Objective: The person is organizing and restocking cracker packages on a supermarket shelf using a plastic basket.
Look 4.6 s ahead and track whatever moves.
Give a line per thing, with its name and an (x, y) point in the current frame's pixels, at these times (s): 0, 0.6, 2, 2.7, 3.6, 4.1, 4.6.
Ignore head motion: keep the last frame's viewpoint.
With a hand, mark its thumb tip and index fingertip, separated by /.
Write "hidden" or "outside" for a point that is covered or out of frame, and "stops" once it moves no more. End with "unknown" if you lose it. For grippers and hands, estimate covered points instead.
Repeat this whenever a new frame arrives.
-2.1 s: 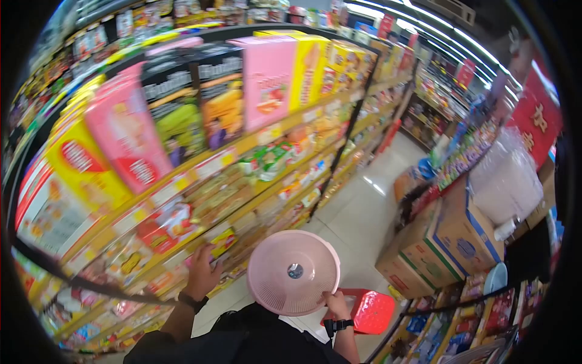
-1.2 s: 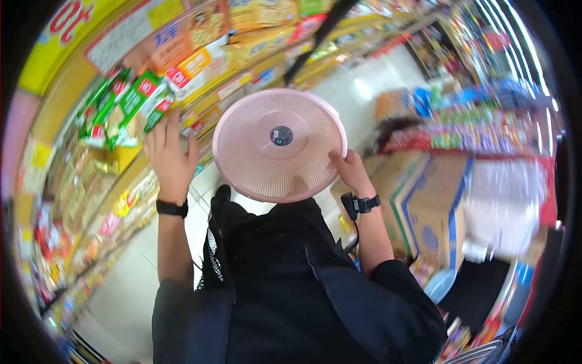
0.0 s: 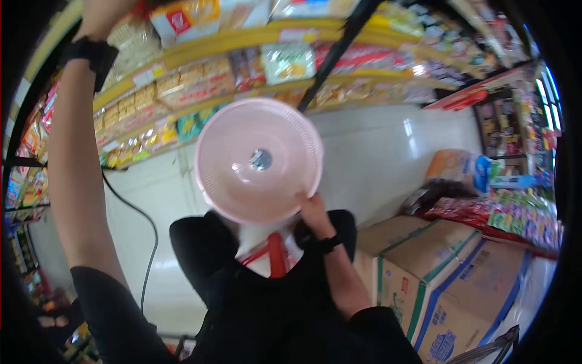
pink plastic basket: (260, 161) (260, 230) (271, 207) (285, 76) (248, 8) (202, 23) (210, 36)
right hand: (299, 190)/(293, 191) (306, 239)/(297, 232) (384, 203)/(373, 188) outside outside outside outside

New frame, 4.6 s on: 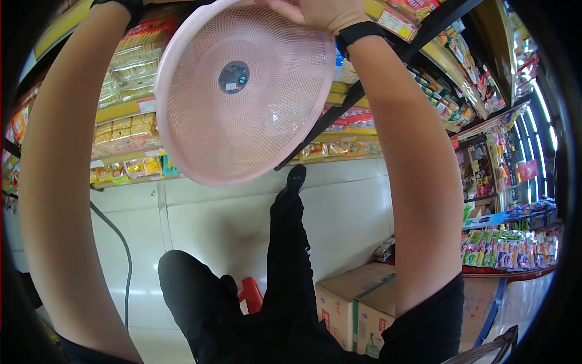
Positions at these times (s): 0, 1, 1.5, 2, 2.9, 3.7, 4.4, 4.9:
pink plastic basket: (242, 89) (239, 75) (224, 54) (207, 31) (251, 76) stops
right hand: (272, 2)/outside outside unknown

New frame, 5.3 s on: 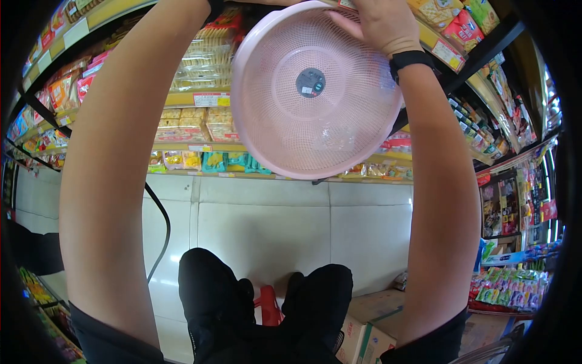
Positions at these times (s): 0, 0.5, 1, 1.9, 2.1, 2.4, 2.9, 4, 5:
pink plastic basket: (316, 88) (316, 88) (316, 88) (317, 88) (317, 88) (317, 88) (316, 88) (328, 90) (326, 89)

